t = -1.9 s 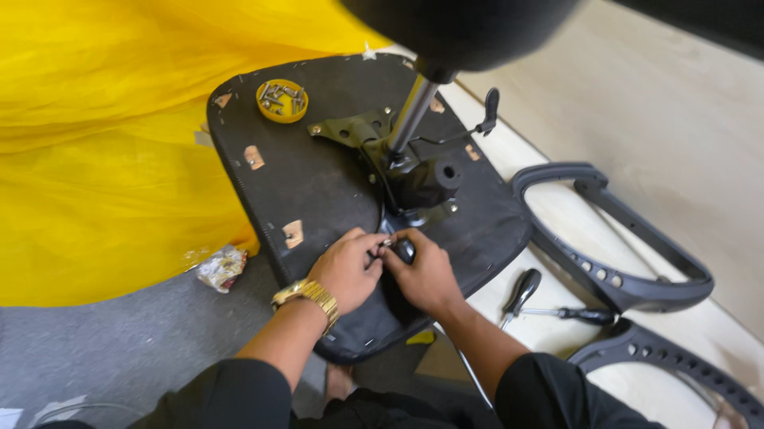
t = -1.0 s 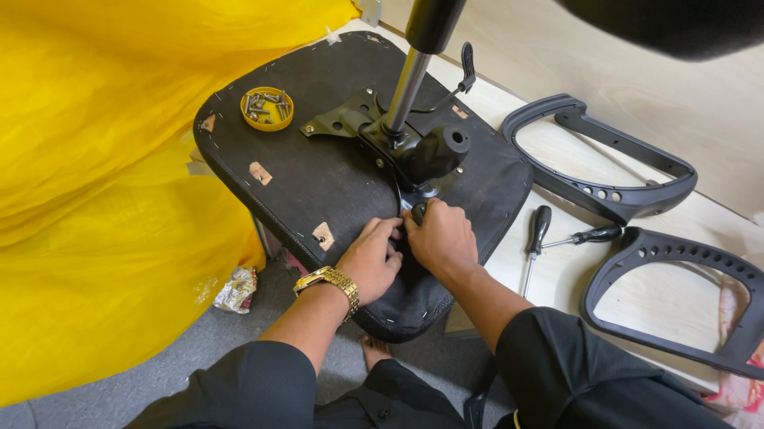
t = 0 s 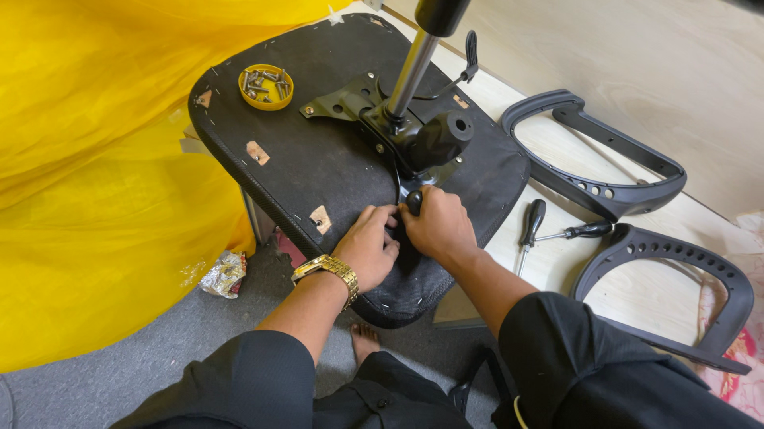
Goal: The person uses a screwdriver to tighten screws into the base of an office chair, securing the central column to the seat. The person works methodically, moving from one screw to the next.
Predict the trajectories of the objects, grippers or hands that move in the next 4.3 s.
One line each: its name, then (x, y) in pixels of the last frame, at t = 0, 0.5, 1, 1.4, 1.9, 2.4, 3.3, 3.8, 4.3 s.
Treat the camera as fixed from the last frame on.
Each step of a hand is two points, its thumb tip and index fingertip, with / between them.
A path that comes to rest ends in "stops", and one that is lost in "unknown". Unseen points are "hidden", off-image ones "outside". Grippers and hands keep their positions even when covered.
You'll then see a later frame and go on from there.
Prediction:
long black-handled screwdriver: (414, 203) (411, 208) (427, 210) (429, 209) (425, 215) (444, 248) (506, 238) (494, 240) (457, 249)
silver screw: hidden hidden (405, 205) (402, 206) (410, 227) (417, 249) (482, 226) (466, 233) (420, 254)
left hand: (393, 245)/(395, 210) (392, 245)/(396, 212) (389, 244)/(396, 211) (391, 243)/(397, 211) (391, 244)/(399, 208) (405, 261)/(398, 226) (474, 267)/(458, 237) (470, 240)/(461, 246) (416, 245)/(415, 252)
right hand: (404, 209)/(419, 206) (409, 222)/(410, 209) (412, 208)/(418, 202) (409, 209)/(411, 213) (405, 216)/(413, 218) (426, 252)/(433, 261) (486, 237)/(480, 239) (476, 242)/(470, 247) (436, 258)/(428, 263)

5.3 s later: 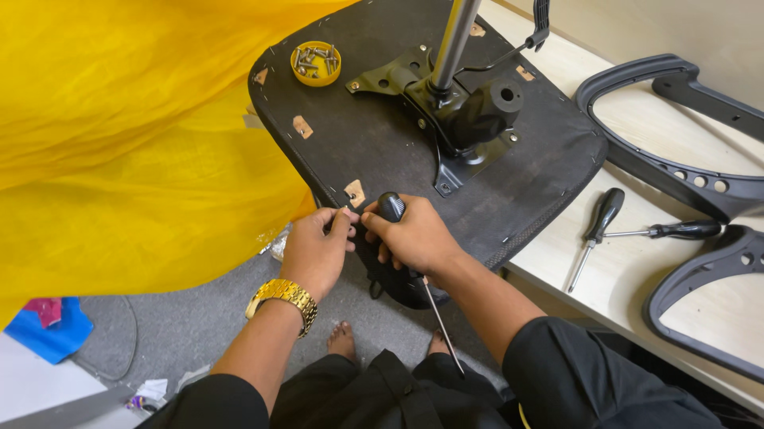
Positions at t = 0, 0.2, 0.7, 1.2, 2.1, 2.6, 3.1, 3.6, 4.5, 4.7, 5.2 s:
long black-handled screwdriver: (408, 256) (405, 247) (401, 228) (405, 214) (415, 227) (422, 234) (430, 236) (431, 251) (483, 217) (496, 215) (516, 210)
black office chair seat with column and base: (426, 133) (426, 133) (426, 133) (426, 133) (426, 133) (426, 133) (426, 133) (426, 133) (426, 133) (408, 135) (401, 130)
silver screw: (353, 214) (344, 192) (330, 138) (335, 121) hidden hidden hidden hidden hidden hidden hidden
left hand: (348, 211)/(356, 223) (342, 190)/(350, 203) (332, 147)/(335, 150) (331, 130)/(329, 125) (300, 77)/(298, 83) (314, 72)/(302, 68) (357, 136)/(356, 117) (391, 201)/(395, 190) (434, 213)/(427, 197) (442, 210)/(431, 188) (460, 224)/(420, 179)
right hand: (368, 220)/(365, 220) (366, 205)/(364, 200) (364, 174)/(363, 183) (371, 165)/(382, 185) (371, 175)/(379, 189) (377, 179)/(384, 185) (384, 181)/(393, 183) (397, 196)/(396, 191) (468, 148)/(467, 157) (476, 165)/(482, 160) (494, 172)/(498, 163)

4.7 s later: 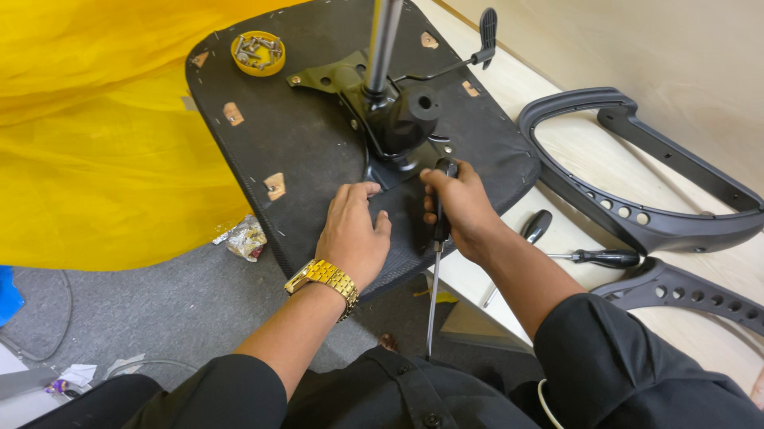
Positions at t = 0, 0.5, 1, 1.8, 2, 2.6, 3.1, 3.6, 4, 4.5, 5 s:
long black-handled screwdriver: (441, 226) (466, 225) (492, 185) (482, 143) (478, 146) (478, 162) (490, 163) (503, 139) (552, 157) (528, 103) (504, 91)
black office chair seat with column and base: (362, 133) (362, 128) (359, 126) (360, 129) (361, 121) (360, 122) (366, 124) stops
left hand: (384, 213)/(375, 190) (404, 231)/(368, 180) (414, 274)/(395, 183) (384, 257)/(398, 184) (376, 265)/(392, 184) (361, 266)/(387, 186) (360, 267)/(386, 191) (413, 265)/(372, 193) (416, 214)/(413, 190) (420, 205)/(421, 159) (413, 212)/(428, 161)
right hand: (425, 173)/(434, 168) (448, 183)/(455, 175) (478, 149)/(487, 148) (461, 142)/(480, 123) (460, 146)/(480, 127) (462, 160)/(483, 144) (469, 163)/(491, 163) (485, 144)/(504, 137) (550, 86)/(545, 88) (550, 41)/(560, 39) (515, 18)/(524, 20)

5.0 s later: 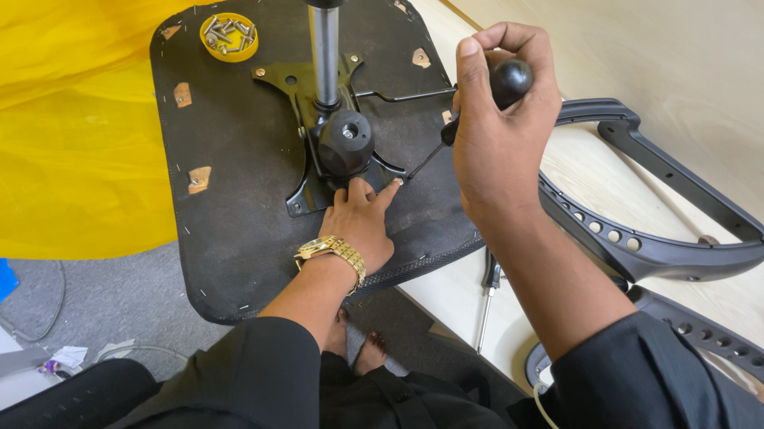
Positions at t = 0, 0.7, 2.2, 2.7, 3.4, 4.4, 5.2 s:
long black-handled screwdriver: (456, 127) (441, 131) (451, 68) (421, 131) (428, 155) (416, 181) (414, 182)
black office chair seat with column and base: (322, 143) (322, 143) (322, 143) (322, 143) (322, 143) (297, 135) (295, 120)
left hand: (377, 239)/(397, 183) (375, 234)/(396, 181) (401, 189)/(387, 185) (396, 188)/(386, 184) (390, 189)/(386, 188) (385, 196)/(386, 192) (392, 195)/(387, 189)
right hand: (466, 46)/(479, 47) (454, 37)/(457, 49) (420, 7)/(418, 61) (467, 33)/(455, 50) (622, 9)/(491, 24) outside/(572, 10) outside

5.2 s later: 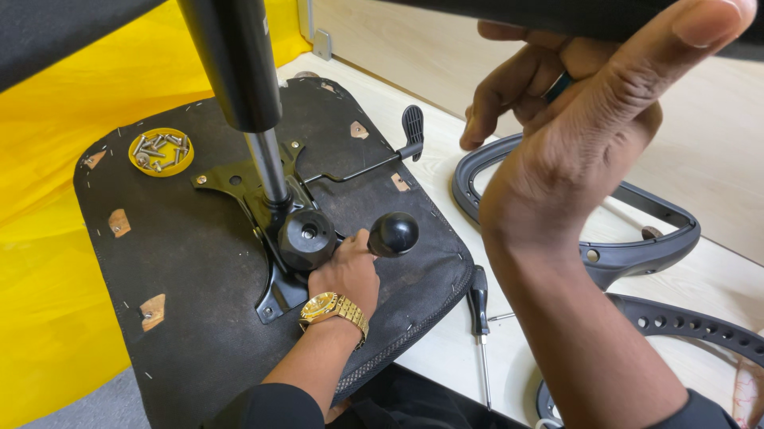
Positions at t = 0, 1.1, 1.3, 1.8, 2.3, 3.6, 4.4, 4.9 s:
long black-handled screwdriver: (389, 237) (381, 197) (365, 208) (414, 212) (404, 212) (425, 198) (397, 204) (392, 211)
right hand: (658, 129)/(532, 26) (365, 215)/(378, 154) (363, 220)/(360, 172) (425, 192)/(434, 146) (417, 178)/(417, 139) (449, 161)/(439, 131) (393, 169)/(389, 141) (398, 177)/(393, 142)

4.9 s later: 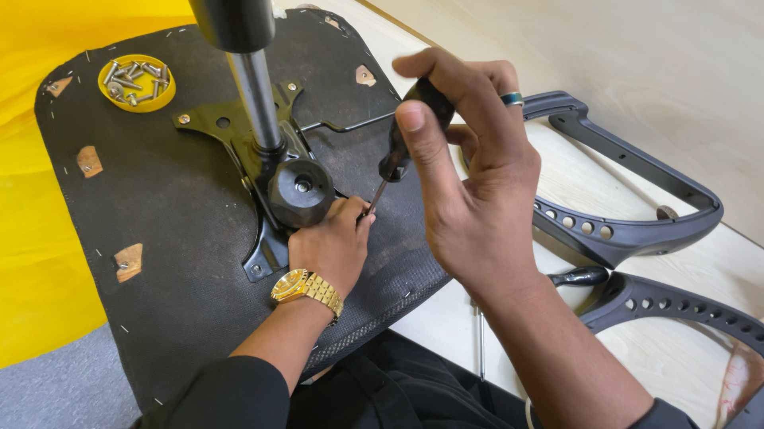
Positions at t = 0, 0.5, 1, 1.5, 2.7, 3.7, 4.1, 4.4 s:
long black-handled screwdriver: (398, 157) (378, 176) (388, 164) (381, 163) (409, 152) (393, 161) (378, 166) (388, 146)
right hand: (409, 115)/(405, 72) (384, 135)/(384, 103) (401, 95)/(391, 92) (392, 99)/(382, 72) (441, 85)/(429, 68) (405, 109)/(400, 80) (384, 109)/(365, 83) (340, 115)/(332, 73)

